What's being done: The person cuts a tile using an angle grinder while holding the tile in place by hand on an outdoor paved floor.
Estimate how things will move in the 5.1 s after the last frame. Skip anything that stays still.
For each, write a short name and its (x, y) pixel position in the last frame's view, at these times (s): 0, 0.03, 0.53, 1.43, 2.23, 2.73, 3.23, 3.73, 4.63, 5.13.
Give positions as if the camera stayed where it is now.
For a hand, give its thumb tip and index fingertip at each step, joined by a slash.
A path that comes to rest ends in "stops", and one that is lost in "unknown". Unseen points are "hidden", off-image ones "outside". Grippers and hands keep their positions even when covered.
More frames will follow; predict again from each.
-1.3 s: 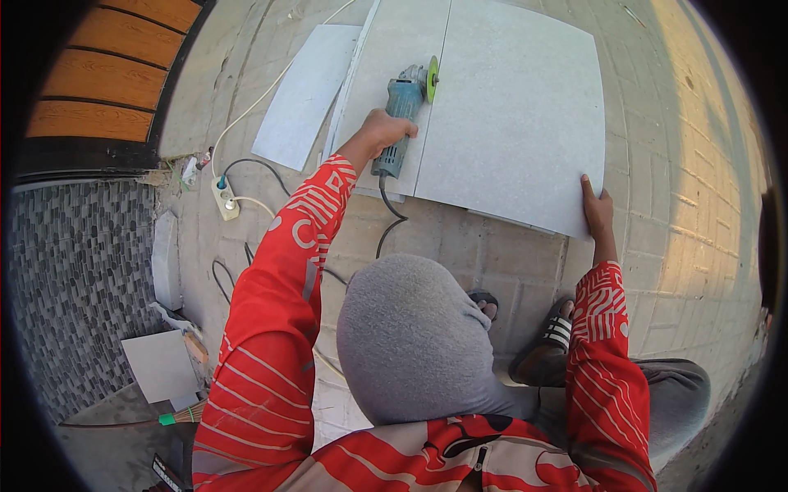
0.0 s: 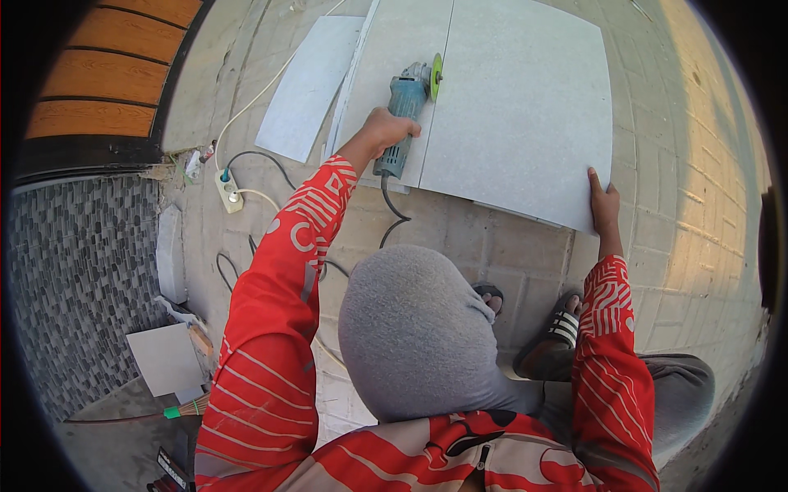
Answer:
teal angle grinder with green disc: (404, 112) (404, 112) (401, 116) (401, 123) (403, 127) (400, 129) (400, 132) (399, 136) (399, 144) (394, 151)
left hand: (416, 129)/(406, 126) (416, 129)/(406, 127) (415, 134)/(402, 132) (415, 140)/(403, 139) (416, 144)/(404, 142) (415, 147)/(402, 145) (414, 151)/(401, 148) (413, 154)/(402, 151) (411, 164)/(399, 158) (405, 170)/(393, 161)

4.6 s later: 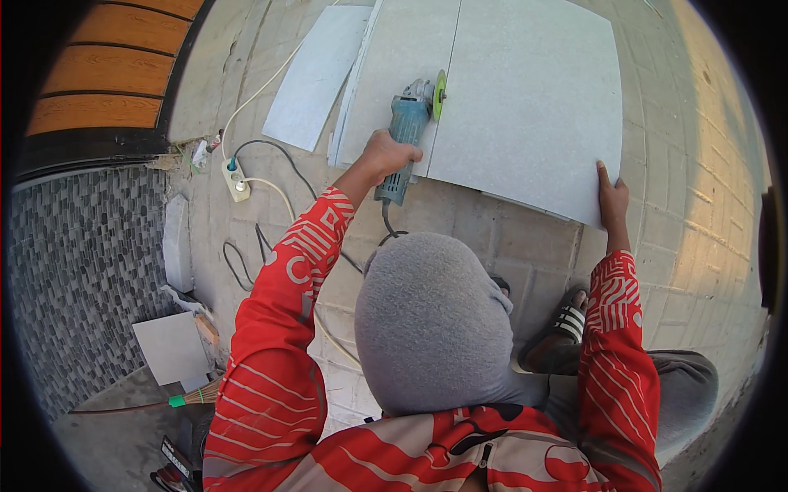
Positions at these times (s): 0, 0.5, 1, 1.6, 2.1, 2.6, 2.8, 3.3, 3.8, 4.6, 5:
teal angle grinder with green disc: (405, 133) (401, 140) (399, 146) (398, 152) (397, 156) (399, 160) (397, 162) (396, 167) (400, 171) (400, 180) (398, 182)
left hand: (418, 153)/(405, 147) (411, 159)/(400, 150) (411, 166)/(397, 156) (408, 173)/(395, 162) (409, 177)/(395, 165) (409, 182)/(393, 171) (409, 183)/(392, 171) (410, 187)/(390, 176) (410, 191)/(389, 179) (406, 201)/(393, 191) (405, 202)/(391, 192)

